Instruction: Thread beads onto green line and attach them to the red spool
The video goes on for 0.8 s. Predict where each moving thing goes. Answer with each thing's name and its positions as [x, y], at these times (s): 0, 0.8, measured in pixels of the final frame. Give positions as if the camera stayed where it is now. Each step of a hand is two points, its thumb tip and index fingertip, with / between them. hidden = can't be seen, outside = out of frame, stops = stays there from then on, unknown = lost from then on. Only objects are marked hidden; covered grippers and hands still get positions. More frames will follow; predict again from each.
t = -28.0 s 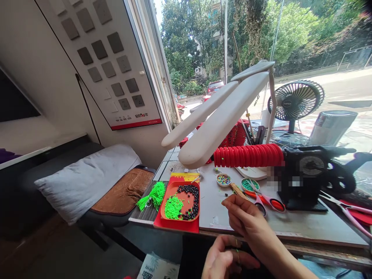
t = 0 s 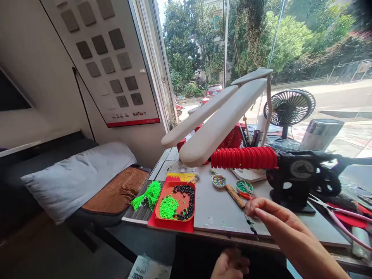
thin green line: [248, 220] [255, 217]
left hand: outside/[241, 254] [231, 278]/[230, 256]
right hand: [256, 207]/[255, 218] [265, 221]/[264, 228]

